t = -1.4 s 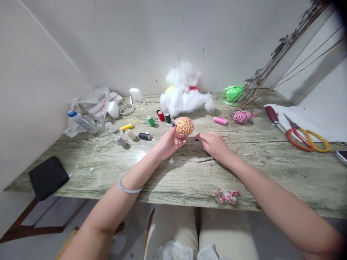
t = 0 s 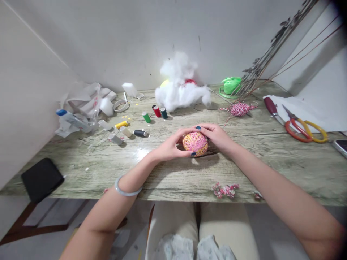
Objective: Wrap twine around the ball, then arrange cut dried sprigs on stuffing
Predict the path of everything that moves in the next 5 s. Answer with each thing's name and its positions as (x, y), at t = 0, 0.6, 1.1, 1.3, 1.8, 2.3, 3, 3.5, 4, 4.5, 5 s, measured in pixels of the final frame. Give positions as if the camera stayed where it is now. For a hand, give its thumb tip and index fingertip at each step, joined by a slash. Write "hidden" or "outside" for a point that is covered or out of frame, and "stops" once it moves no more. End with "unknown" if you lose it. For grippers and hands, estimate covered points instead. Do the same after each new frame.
pink and yellow twine-wrapped ball: (195, 143) (188, 132) (180, 127) (187, 135) (193, 142) (195, 144) (194, 141) (187, 129) (186, 129) (183, 125) (186, 133)
pink thread spool: hidden hidden (190, 136) hidden hidden hidden (201, 120) stops
left hand: (194, 154)/(199, 132) (186, 143)/(189, 122) (183, 130)/(178, 117) (189, 139)/(187, 124) (193, 144)/(195, 133) (194, 145)/(199, 136) (193, 153)/(198, 125) (187, 138)/(187, 120) (178, 132)/(186, 127) (175, 125)/(185, 125) (190, 140)/(187, 124)
right hand: (195, 129)/(191, 130) (198, 129)/(194, 132) (196, 133)/(195, 139) (200, 126)/(200, 136) (206, 118)/(203, 121) (206, 119)/(198, 115) (195, 134)/(190, 135) (199, 125)/(199, 131) (196, 139)/(195, 121) (196, 140)/(191, 134) (199, 130)/(199, 131)

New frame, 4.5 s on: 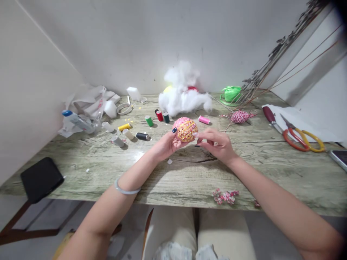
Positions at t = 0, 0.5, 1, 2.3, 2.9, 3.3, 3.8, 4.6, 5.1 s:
pink and yellow twine-wrapped ball: (185, 130) (188, 138) (198, 150) (161, 116) (187, 131) (178, 126) (191, 140) (198, 145) (185, 132)
left hand: (179, 129)/(188, 130) (192, 145)/(190, 129) (196, 162)/(195, 137) (156, 116)/(165, 114) (183, 132)/(187, 129) (178, 125)/(180, 125) (190, 142)/(190, 132) (193, 153)/(194, 137) (187, 136)/(178, 129)
right hand: (198, 145)/(193, 138) (201, 135)/(201, 136) (203, 133)/(196, 132) (208, 136)/(206, 140) (188, 151)/(186, 133) (196, 143)/(193, 148) (201, 135)/(200, 144) (198, 138)/(195, 142) (195, 145)/(195, 151)

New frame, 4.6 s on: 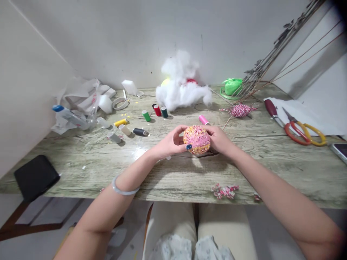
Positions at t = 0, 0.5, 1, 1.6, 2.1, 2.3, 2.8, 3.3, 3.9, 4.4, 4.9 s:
pink and yellow twine-wrapped ball: (197, 140) (183, 127) (197, 148) (182, 124) (190, 137) (199, 151) (195, 136) (183, 126) (195, 145) (198, 143) (191, 133)
pink thread spool: (204, 120) (204, 120) (205, 134) (215, 126) (220, 124) (223, 123) (199, 120) (201, 126) (204, 134) (206, 135) (207, 136)
left hand: (192, 149)/(193, 132) (186, 131)/(176, 124) (195, 153)/(194, 141) (185, 128)/(180, 120) (192, 145)/(190, 130) (196, 159)/(201, 143) (197, 146)/(195, 125) (186, 130)/(182, 120) (197, 151)/(193, 140) (196, 155)/(200, 125) (191, 140)/(190, 123)
right hand: (197, 133)/(194, 137) (194, 140)/(194, 146) (201, 126)/(202, 134) (196, 138)/(192, 141) (200, 128)/(202, 136) (202, 127)/(204, 135) (199, 138)/(191, 134) (199, 131)/(198, 138) (205, 122)/(200, 128) (200, 125)/(194, 125) (200, 125)/(195, 127)

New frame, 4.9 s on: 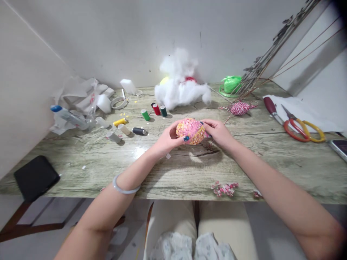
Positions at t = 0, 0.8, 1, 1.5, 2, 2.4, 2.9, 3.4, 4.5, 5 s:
pink and yellow twine-wrapped ball: (190, 131) (163, 113) (161, 112) (159, 111) (184, 122) (180, 119) (183, 128) (196, 143) (180, 117) (179, 123)
pink thread spool: (207, 134) (229, 125) (234, 123) (248, 117) stops
left hand: (190, 138)/(190, 122) (160, 110)/(165, 113) (157, 110)/(161, 113) (153, 108)/(160, 110) (178, 121)/(185, 126) (173, 116)/(182, 121) (187, 132)/(184, 120) (196, 152)/(196, 134) (176, 118)/(180, 119) (183, 125)/(174, 117)
right hand: (199, 124)/(195, 125) (204, 128)/(201, 128) (212, 124)/(210, 124) (222, 121)/(222, 113) (189, 141)/(188, 116) (196, 133)/(191, 137) (196, 129)/(194, 135) (203, 121)/(196, 123) (199, 123)/(194, 127) (200, 128)/(199, 135)

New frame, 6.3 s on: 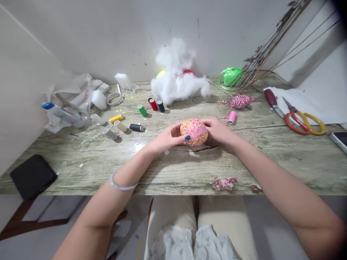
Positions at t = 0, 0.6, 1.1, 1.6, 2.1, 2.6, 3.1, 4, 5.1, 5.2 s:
pink and yellow twine-wrapped ball: (194, 132) (179, 115) (181, 121) (184, 122) (183, 124) (184, 125) (183, 125) (183, 125) (182, 121) (182, 122)
left hand: (191, 139)/(195, 124) (176, 116)/(178, 116) (181, 121)/(178, 117) (185, 128)/(179, 117) (189, 134)/(185, 114) (189, 135)/(184, 115) (188, 136)/(185, 110) (186, 132)/(183, 116) (188, 131)/(181, 107) (190, 132)/(181, 108)
right hand: (193, 128)/(190, 131) (195, 126)/(193, 132) (196, 124)/(194, 129) (194, 129)/(192, 136) (193, 131)/(192, 137) (193, 131)/(199, 137) (195, 127)/(201, 134) (193, 131)/(193, 136) (193, 132)/(190, 137) (192, 132)/(189, 137)

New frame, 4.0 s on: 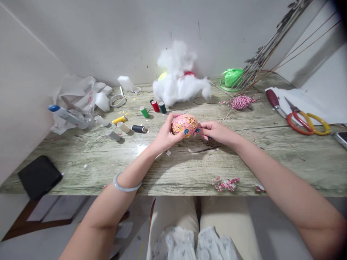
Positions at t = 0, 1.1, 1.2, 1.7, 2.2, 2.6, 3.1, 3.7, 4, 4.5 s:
pink and yellow twine-wrapped ball: (184, 126) (183, 122) (184, 122) (185, 124) (180, 123) (183, 123) (178, 120) (179, 119) (183, 121) (182, 121)
left hand: (188, 133)/(184, 117) (190, 131)/(182, 108) (192, 132)/(183, 110) (192, 134)/(184, 115) (183, 127)/(178, 116) (186, 128)/(182, 117) (177, 116)/(176, 111) (180, 119)/(177, 109) stops
right hand: (195, 132)/(195, 137) (194, 133)/(192, 138) (194, 133)/(191, 138) (195, 136)/(192, 141) (204, 121)/(202, 127) (207, 115)/(208, 121) (207, 115)/(207, 121) (199, 125)/(196, 116) (190, 138)/(186, 134) (193, 131)/(191, 133)

